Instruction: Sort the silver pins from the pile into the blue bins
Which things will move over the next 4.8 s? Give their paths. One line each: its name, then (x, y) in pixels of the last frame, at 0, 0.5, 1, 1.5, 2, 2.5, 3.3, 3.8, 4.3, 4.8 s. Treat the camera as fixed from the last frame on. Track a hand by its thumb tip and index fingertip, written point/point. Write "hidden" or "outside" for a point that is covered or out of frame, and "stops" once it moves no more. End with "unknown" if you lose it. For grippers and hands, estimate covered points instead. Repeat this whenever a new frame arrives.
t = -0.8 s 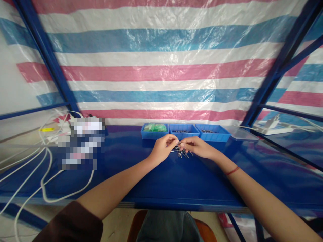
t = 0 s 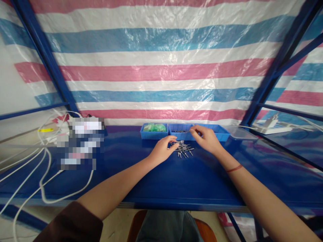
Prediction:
silver pin: hidden hidden hidden (178, 140) (178, 139) (204, 123) hidden hidden hidden hidden
silver pin: hidden hidden hidden hidden hidden hidden hidden (178, 139) (177, 139) (185, 130)
left hand: (178, 145)/(178, 140) (174, 148)/(176, 148) (176, 148)/(178, 147) (180, 144)/(181, 146) (178, 142)/(178, 142) (180, 148)/(181, 150) (180, 152)/(181, 148) (177, 142)/(179, 143) (177, 142)/(178, 142) (177, 143)/(176, 137)
right hand: (191, 131)/(190, 135) (191, 142)/(190, 144) (186, 144)/(186, 147) (179, 140)/(178, 141) (180, 139)/(179, 139) (207, 125)/(207, 126) (187, 144)/(185, 146) (179, 140)/(178, 140) (179, 140)/(178, 139) (187, 133)/(186, 135)

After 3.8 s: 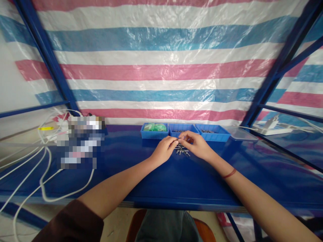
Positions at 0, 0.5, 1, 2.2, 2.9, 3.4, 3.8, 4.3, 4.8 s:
silver pin: (178, 139) (178, 138) (185, 130) hidden hidden hidden hidden hidden hidden
silver pin: hidden hidden hidden (179, 141) (178, 139) (179, 138) (181, 133) hidden hidden
left hand: (178, 142)/(180, 143) (178, 142)/(179, 142) (177, 143)/(177, 137) (177, 142)/(178, 141) (177, 140)/(178, 140) (176, 139)/(177, 138) (175, 140)/(175, 136) (172, 148)/(173, 150) (175, 143)/(177, 144)
right hand: (179, 140)/(179, 140) (180, 139)/(179, 139) (188, 133)/(186, 135) (181, 144)/(181, 145) (179, 143)/(178, 145) (182, 139)/(181, 140) (187, 135)/(185, 137) (198, 137)/(195, 138) (181, 144)/(180, 144)

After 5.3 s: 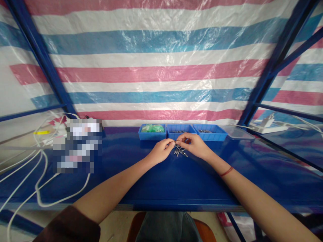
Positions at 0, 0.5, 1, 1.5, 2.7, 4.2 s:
left hand: (175, 143)/(176, 145) (174, 143)/(174, 142) (179, 156)/(176, 152) (173, 149)/(174, 147) (174, 143)/(173, 143) (172, 141)/(173, 141)
right hand: (177, 142)/(177, 143) (177, 142)/(178, 144) (206, 125)/(208, 125) (185, 140)/(184, 142) (177, 142)/(176, 143) (177, 141)/(175, 139)

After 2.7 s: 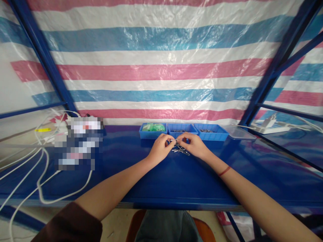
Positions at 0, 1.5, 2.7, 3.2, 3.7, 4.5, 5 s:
silver pin: (175, 140) (176, 138) (177, 132) hidden hidden hidden hidden
silver pin: hidden hidden hidden hidden (175, 142) (176, 140) (187, 127)
left hand: (175, 142)/(174, 142) (173, 140)/(174, 141) (176, 141)/(174, 136) (175, 151)/(176, 151) (171, 142)/(173, 144) (175, 142)/(175, 143) (178, 146)/(178, 139)
right hand: (178, 141)/(177, 143) (178, 140)/(176, 139) (179, 137)/(178, 140) (198, 127)/(199, 130) (178, 146)/(177, 145) (178, 140)/(177, 141) (187, 132)/(188, 137)

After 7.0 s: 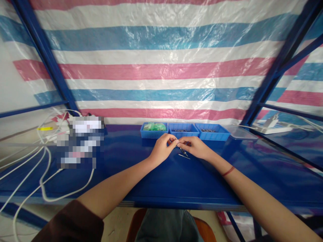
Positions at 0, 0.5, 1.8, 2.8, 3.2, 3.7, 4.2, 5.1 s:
left hand: (177, 141)/(177, 142) (175, 140)/(175, 140) (177, 142)/(178, 144) (179, 144)/(179, 143) (177, 141)/(177, 139) (174, 147)/(172, 146) (172, 143)/(172, 146) (177, 142)/(178, 141)
right hand: (178, 145)/(178, 148) (179, 140)/(178, 141) (182, 141)/(179, 141) (180, 141)/(180, 142) (182, 141)/(181, 144) (219, 126)/(221, 127) (192, 137)/(191, 139) (180, 139)/(179, 140)

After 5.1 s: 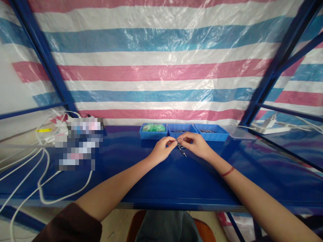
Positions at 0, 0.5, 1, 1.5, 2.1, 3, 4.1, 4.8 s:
silver pin: (177, 141) (182, 132) hidden hidden hidden hidden hidden hidden
silver pin: hidden hidden hidden (176, 142) (177, 141) (184, 131) hidden hidden
left hand: (176, 143)/(177, 142) (176, 144)/(175, 137) (172, 147)/(171, 148) (172, 143)/(173, 145) (175, 142)/(175, 140) (177, 148)/(179, 142) (177, 148)/(177, 150) (177, 145)/(178, 145)
right hand: (179, 140)/(178, 141) (185, 135)/(184, 139) (215, 125)/(214, 129) (180, 146)/(180, 145) (177, 144)/(176, 147) (187, 131)/(186, 133) (187, 145)/(182, 146) (178, 143)/(178, 145)

